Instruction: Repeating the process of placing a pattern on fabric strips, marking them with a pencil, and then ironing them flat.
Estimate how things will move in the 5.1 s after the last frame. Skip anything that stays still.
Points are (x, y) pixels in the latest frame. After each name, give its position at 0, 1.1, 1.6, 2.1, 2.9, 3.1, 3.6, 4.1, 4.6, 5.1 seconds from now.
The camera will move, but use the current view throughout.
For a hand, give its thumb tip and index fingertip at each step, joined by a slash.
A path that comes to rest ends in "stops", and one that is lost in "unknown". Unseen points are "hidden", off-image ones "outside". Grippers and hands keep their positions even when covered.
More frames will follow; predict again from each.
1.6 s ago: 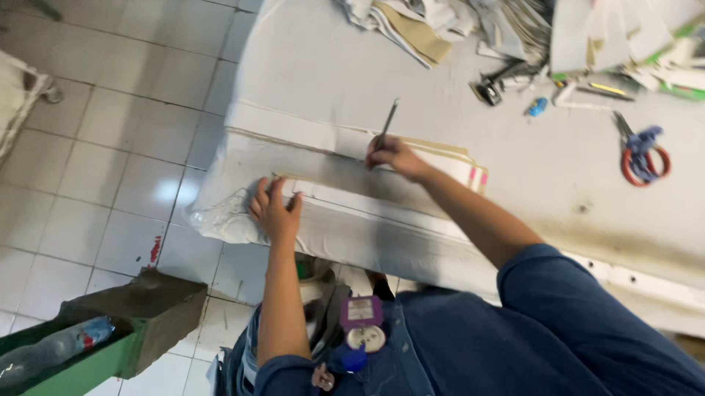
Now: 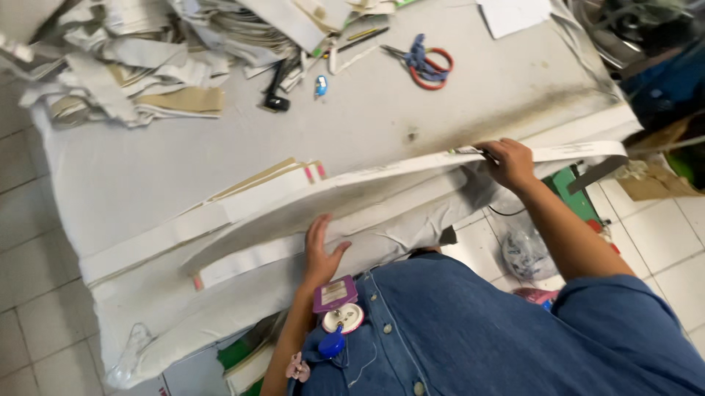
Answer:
black pencil: (474, 151) outside (547, 78) (625, 8) (504, 157) (505, 163) (631, 89) (548, 81) (412, 236) (276, 381)
long white pattern template with holes: (441, 161) (277, 109) (297, 178) stops
white and beige fabric strip with pink tags: (369, 217) (481, 153) (481, 153) (454, 175) (445, 190) (446, 185) (472, 175) (474, 168) (374, 247) outside
steam iron: hidden hidden (643, 9) (613, 28) (489, 176) (489, 176) (602, 131) (617, 43) (617, 43) hidden
right hand: (492, 164)/(479, 149) outside (547, 79)/(540, 69) outside (488, 169)/(495, 156) (488, 170)/(493, 159) (624, 72)/(620, 82) (547, 79)/(532, 80) (398, 258)/(387, 246) outside

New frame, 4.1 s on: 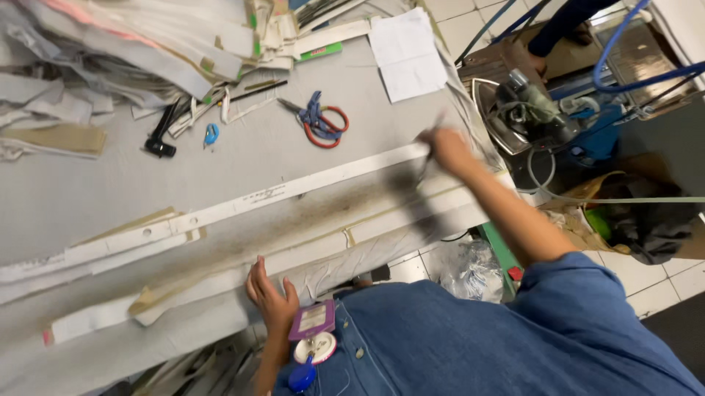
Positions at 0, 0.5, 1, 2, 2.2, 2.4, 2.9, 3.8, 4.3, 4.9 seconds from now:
black pencil: (431, 151) (249, 321) outside outside outside (106, 275) (305, 191) (183, 240) (283, 220) (174, 233)
long white pattern template with holes: (171, 227) (171, 227) (171, 227) (171, 227) (171, 227) (150, 238) (98, 283) (119, 299) (121, 295) (123, 285)
white and beige fabric strip with pink tags: (348, 236) (225, 323) outside outside outside outside stops
left hand: (285, 286)/(262, 267) (247, 325)/(244, 309) outside outside outside outside outside outside (74, 343)/(76, 343) (68, 305)/(72, 324)
right hand: (429, 149)/(418, 148) (229, 346)/(223, 330) outside outside outside (105, 286)/(58, 266) (303, 195)/(290, 193) (186, 244)/(180, 237) (281, 236)/(285, 224) (178, 241)/(171, 234)

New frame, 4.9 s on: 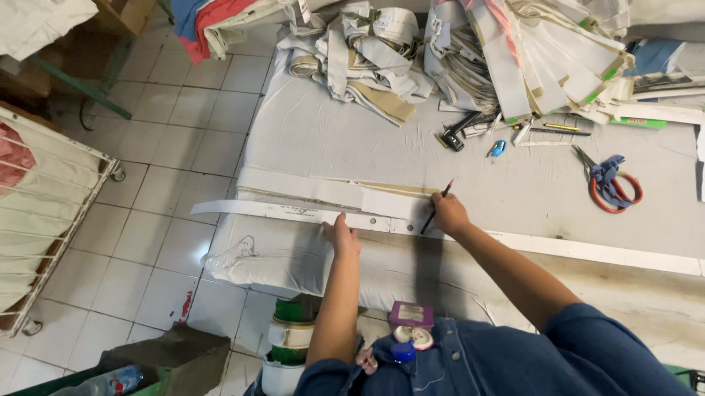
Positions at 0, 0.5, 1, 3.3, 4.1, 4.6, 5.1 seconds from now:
black pencil: (437, 207) (479, 217) hidden (597, 298) (606, 243) (578, 239) (666, 284)
long white pattern template with holes: (391, 224) (390, 221) (390, 221) (390, 221) (390, 221) (389, 220) (377, 233)
white and beige fabric strip with pink tags: (350, 196) (347, 198) (465, 224) (422, 251) (422, 255) (430, 255) (428, 260)
left hand: (344, 216)/(324, 229) (281, 181)/(296, 170) (235, 184)/(233, 170) (189, 224)/(191, 228) (406, 276)/(403, 265) (424, 279)/(419, 259) (372, 250)/(384, 235)
right hand: (437, 215)/(435, 206) (474, 225)/(467, 205) (641, 211)/(643, 203) (585, 289)/(588, 287) (588, 250)/(596, 240) (570, 260)/(569, 242) (642, 291)/(630, 276)

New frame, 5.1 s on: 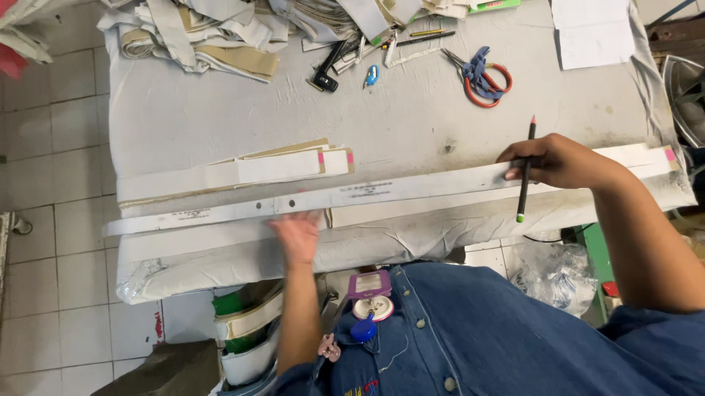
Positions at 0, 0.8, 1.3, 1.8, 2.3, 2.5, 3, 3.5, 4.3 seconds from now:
black pencil: (527, 169) (375, 198) (377, 200) (379, 200) (379, 198) (376, 196) (379, 197) (375, 201) (636, 153)
long white pattern template with holes: (277, 205) (327, 217) (333, 217) (334, 217) (332, 216) (331, 214) (332, 215) (360, 211) (322, 213)
white and beige fabric strip with pink tags: (328, 218) (328, 218) (328, 218) (328, 218) (328, 218) (328, 218) (328, 218) (328, 218) (540, 183)
left hand: (274, 225)/(285, 204) (298, 235)/(288, 222) (299, 231)/(304, 214) (303, 235)/(302, 212) (318, 222)/(324, 214) (315, 219)/(319, 210) (297, 227)/(291, 220) (331, 230)/(330, 222) (406, 191)/(396, 188)
right hand: (508, 183)/(499, 171) (375, 212)/(368, 203) (381, 215)/(378, 201) (380, 216)/(378, 207) (377, 212)/(376, 203) (375, 210)/(374, 200) (379, 213)/(380, 204) (383, 214)/(382, 203) (618, 166)/(623, 158)

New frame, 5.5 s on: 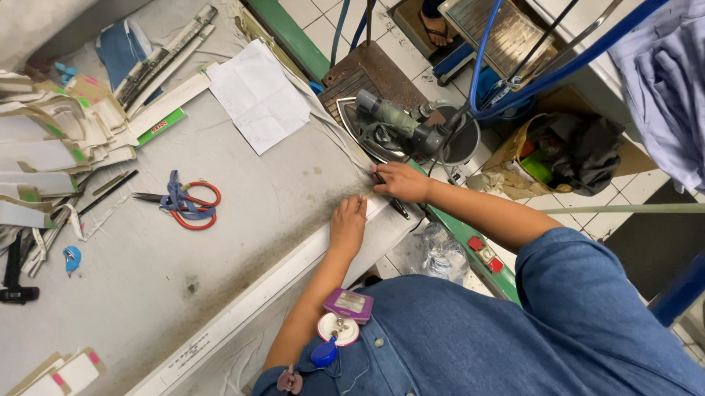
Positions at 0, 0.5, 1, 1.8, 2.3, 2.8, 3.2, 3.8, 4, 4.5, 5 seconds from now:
black pencil: (390, 194) (386, 125) (404, 183) (359, 205) (439, 193) (376, 191) (344, 222) (288, 266) (277, 279) (231, 298) (236, 316)
long white pattern template with holes: (149, 387) outside stops
white and beige fabric strip with pink tags: (270, 288) (260, 308) (246, 312) outside stops
steam iron: (386, 130) (386, 133) (400, 196) (359, 212) (430, 203) (381, 204) (349, 222) (304, 261) (296, 267) (262, 286) (250, 297)
left hand: (364, 227)/(365, 206) (365, 223)/(369, 206) (359, 231)/(356, 219) (313, 275)/(309, 263) (335, 254)/(305, 226) (335, 247)/(332, 239) (289, 278)/(287, 278) (263, 313)/(257, 303) (198, 352)/(196, 347) (212, 338)/(213, 338) outside
right hand: (376, 196)/(384, 195) (370, 130)/(379, 105) (382, 197)/(394, 185) (345, 235)/(346, 210) (409, 205)/(416, 193) (356, 204)/(361, 193) (333, 248)/(330, 225) (279, 291)/(279, 267) (267, 306)/(268, 280) (224, 329)/(230, 301) (212, 333)/(204, 295)

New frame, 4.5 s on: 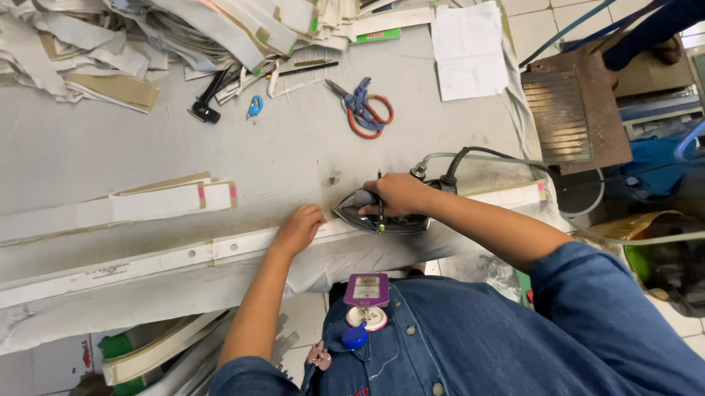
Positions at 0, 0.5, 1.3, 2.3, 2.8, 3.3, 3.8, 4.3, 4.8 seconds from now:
black pencil: (380, 200) (392, 213) (442, 232) (343, 218) (310, 222) (231, 239) (211, 239) (151, 256) (148, 256)
white and beige fabric strip with pink tags: (213, 241) (213, 241) (213, 241) (213, 241) (212, 241) (205, 246) (181, 252) (189, 256) (173, 259)
steam iron: (386, 210) (370, 214) (370, 214) (352, 218) (323, 223) (258, 237) (240, 238) (192, 249) (187, 252)
left hand: (321, 230)/(321, 231) (176, 260)/(167, 254) (227, 251)/(212, 240) (285, 239)/(287, 239) (259, 245)/(257, 249) (200, 256)/(200, 260) (176, 278)/(176, 264) (137, 285)/(131, 271) (117, 286)/(117, 275)
right hand: (366, 221)/(373, 203) (363, 216)/(370, 183) (435, 235)/(436, 227) (323, 232)/(334, 212) (290, 242)/(300, 219) (217, 258)/(229, 237) (192, 261)/(205, 237) (142, 277)/(154, 254) (133, 274)/(140, 249)

